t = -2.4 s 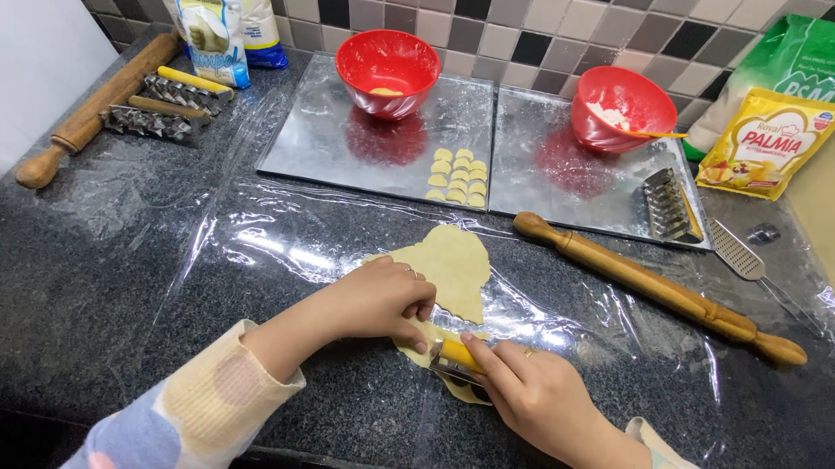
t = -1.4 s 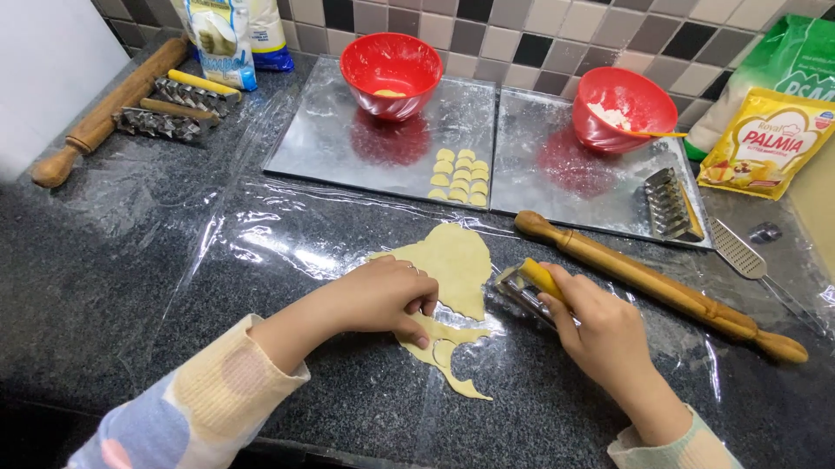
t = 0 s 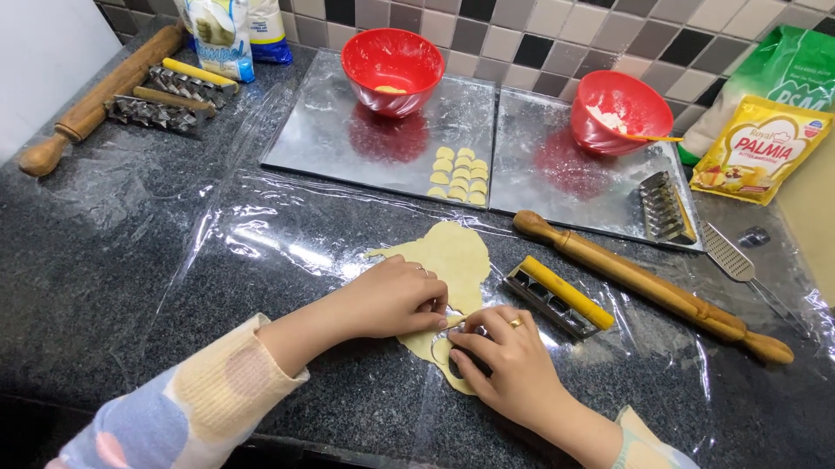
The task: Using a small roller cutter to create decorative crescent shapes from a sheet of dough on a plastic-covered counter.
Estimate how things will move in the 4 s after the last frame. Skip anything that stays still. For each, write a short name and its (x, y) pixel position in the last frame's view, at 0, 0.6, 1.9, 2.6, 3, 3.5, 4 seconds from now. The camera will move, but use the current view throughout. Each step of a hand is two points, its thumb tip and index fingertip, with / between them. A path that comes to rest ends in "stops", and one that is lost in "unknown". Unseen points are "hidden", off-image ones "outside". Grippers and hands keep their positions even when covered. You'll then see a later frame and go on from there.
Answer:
narrow ragged dough strip: (424, 344) (426, 346) (430, 340) (418, 324) stops
small dough crescent: hidden hidden (466, 338) (460, 253) (449, 140) stops
left hand: (446, 326)/(435, 316) (438, 334)/(438, 317) (445, 366)/(474, 309) (464, 255)/(457, 253) (447, 137)/(445, 139) (461, 138)/(458, 139) (457, 139)/(452, 140)
right hand: (452, 352)/(451, 338) (452, 348)/(451, 348) (469, 338)/(467, 335) (483, 334)/(474, 318) (481, 332)/(462, 322) (475, 338)/(457, 326) (472, 342)/(456, 329)

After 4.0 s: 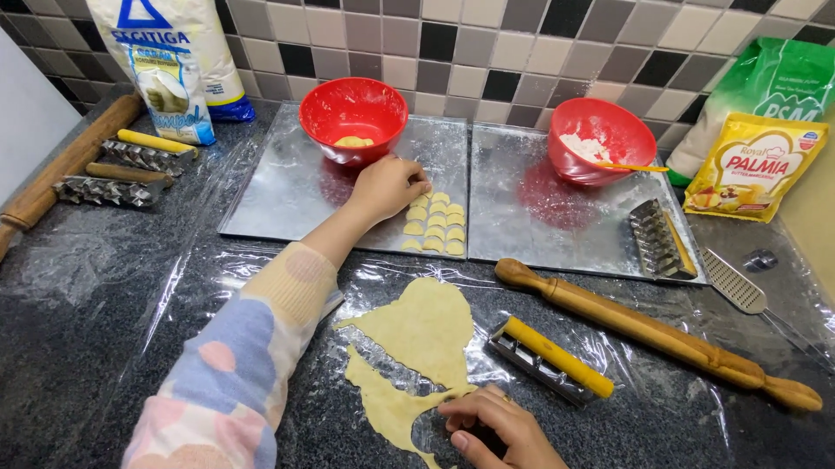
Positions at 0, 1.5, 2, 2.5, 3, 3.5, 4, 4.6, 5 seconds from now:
yellow-handled metal crescent cutter: (549, 362) (545, 353) (550, 356) (529, 345) (509, 365) (425, 433) (426, 429) (527, 333) (554, 344)
left hand: (428, 186)/(423, 188) (412, 240)/(412, 215) outside outside (394, 393)/(383, 372) (384, 409)/(376, 376) (384, 407)/(378, 374) (385, 409)/(391, 389) (397, 405)/(403, 397)
right hand: (454, 428)/(437, 407) (507, 386)/(499, 368) (509, 384)/(500, 366) (526, 376)/(524, 354) (512, 384)/(515, 348) (444, 454)/(431, 413) (450, 446)/(425, 414) (530, 343)/(527, 315) (426, 414)/(420, 393)

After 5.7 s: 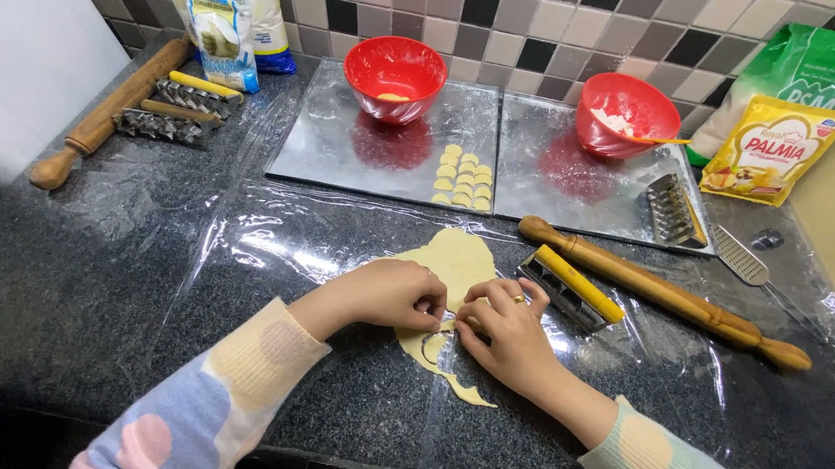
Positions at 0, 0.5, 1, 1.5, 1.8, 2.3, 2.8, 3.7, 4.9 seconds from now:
yellow-handled metal crescent cutter: (571, 289) (571, 289) (571, 289) (571, 289) (571, 289) (571, 289) (571, 289) (571, 289) (539, 269)
small dough crescent: (432, 347) (432, 347) (430, 347) (450, 333) (470, 300) (470, 146) (476, 145) (470, 149) (470, 149)
left hand: (434, 326)/(432, 323) (434, 312)/(433, 311) (435, 304)/(435, 304) (452, 297)/(446, 304) (471, 308)/(474, 297) (470, 143)/(467, 146) (482, 134)/(476, 140) (469, 182)/(470, 153) (457, 325)/(457, 319)
right hand: (460, 323)/(465, 323) (446, 348)/(442, 339) (439, 342)/(442, 342) (462, 328)/(460, 320) (483, 310)/(476, 298) (472, 322)/(459, 311) (463, 320)/(453, 328) (474, 327)/(457, 324) (541, 270)/(546, 247)

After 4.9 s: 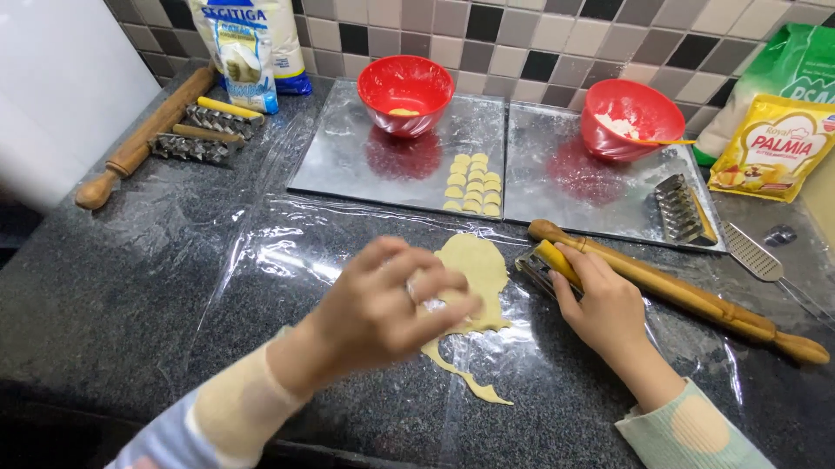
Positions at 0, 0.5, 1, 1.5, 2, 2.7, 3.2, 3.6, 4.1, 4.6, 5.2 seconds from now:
yellow-handled metal crescent cutter: (552, 268) (549, 269) (474, 332) (449, 342) (450, 343) (575, 282) stops
narrow ragged dough strip: (432, 348) (432, 348) (430, 337) (421, 332) (421, 331) (426, 335) (428, 335) (425, 334) (427, 336) (427, 337) (443, 337)
small dough crescent: hidden hidden hidden hidden hidden (434, 339) (434, 339) (434, 339) (434, 339) (435, 340) (460, 325)
left hand: (474, 319)/(475, 314) (615, 455)/(632, 447) (420, 328)/(420, 313) (414, 317)/(412, 308) (413, 317)/(412, 307) (422, 328)/(430, 321) (432, 323)/(434, 318) (437, 310)/(425, 311) (434, 318)/(428, 309) (430, 317)/(427, 309) (432, 320)/(438, 313)
right hand: (553, 270)/(558, 247) (557, 276)/(563, 249) (492, 339)/(481, 299) (475, 351)/(452, 318) (472, 355)/(452, 319) (480, 317)/(477, 294) (456, 326)/(458, 323) (460, 314)/(465, 311) (444, 332)/(438, 322) (443, 337)/(445, 339) (471, 319)/(469, 309)

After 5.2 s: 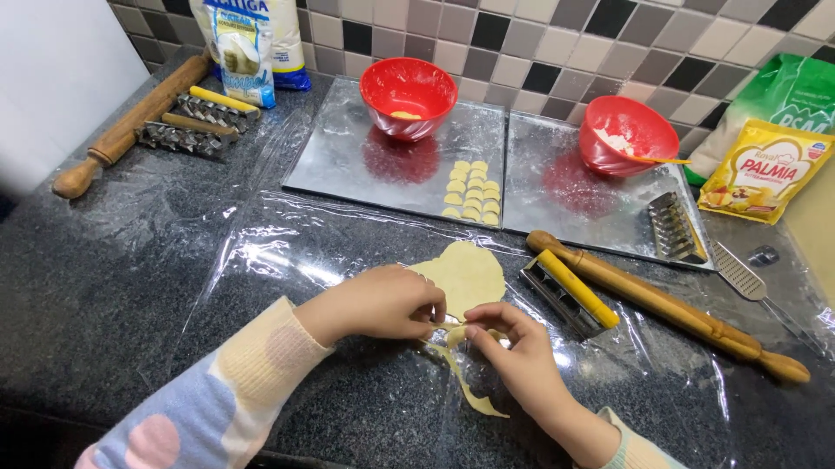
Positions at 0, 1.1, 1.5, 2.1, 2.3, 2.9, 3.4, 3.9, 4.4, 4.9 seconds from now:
narrow ragged dough strip: (437, 348) (419, 327) stops
small dough crescent: (455, 336) (468, 324) (466, 247) (478, 156) (472, 157) (472, 156) (466, 155) (472, 157) stops
left hand: (428, 331)/(434, 323) (465, 327)/(477, 293) (468, 247)/(465, 248) (481, 151)/(477, 154) (471, 151)/(470, 157) (467, 149)/(468, 150) (461, 150)/(459, 151) (470, 149)/(467, 156) (466, 148)/(462, 153) (474, 144)/(468, 147)
right hand: (467, 330)/(465, 321) (481, 334)/(477, 304) (467, 342)/(473, 288) (449, 352)/(443, 314) (450, 351)/(442, 315) (446, 353)/(439, 318) (443, 357)/(436, 327) (443, 357)/(433, 327) (440, 357)/(432, 328) (404, 383)/(398, 366)

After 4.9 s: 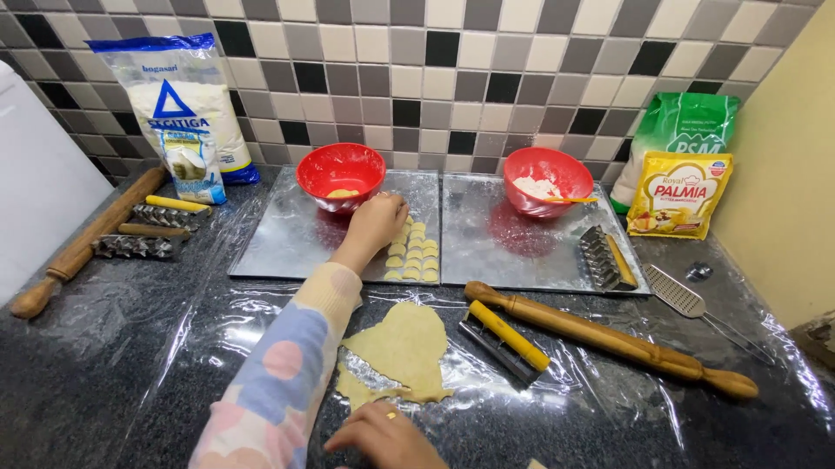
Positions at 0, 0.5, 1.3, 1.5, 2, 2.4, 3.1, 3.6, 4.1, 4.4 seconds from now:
yellow-handled metal crescent cutter: (504, 341) (504, 341) (504, 341) (504, 341) (487, 324) (383, 406) (370, 408) (375, 406) (479, 336) (487, 353)
left hand: (406, 208)/(403, 210) (381, 205)/(377, 207) (359, 395)/(366, 385) (357, 395)/(361, 385) (340, 391)/(339, 377) (345, 389)/(337, 376) (345, 390)/(339, 375) (344, 390)/(337, 377) (344, 387)/(347, 379) (349, 394)/(363, 387)

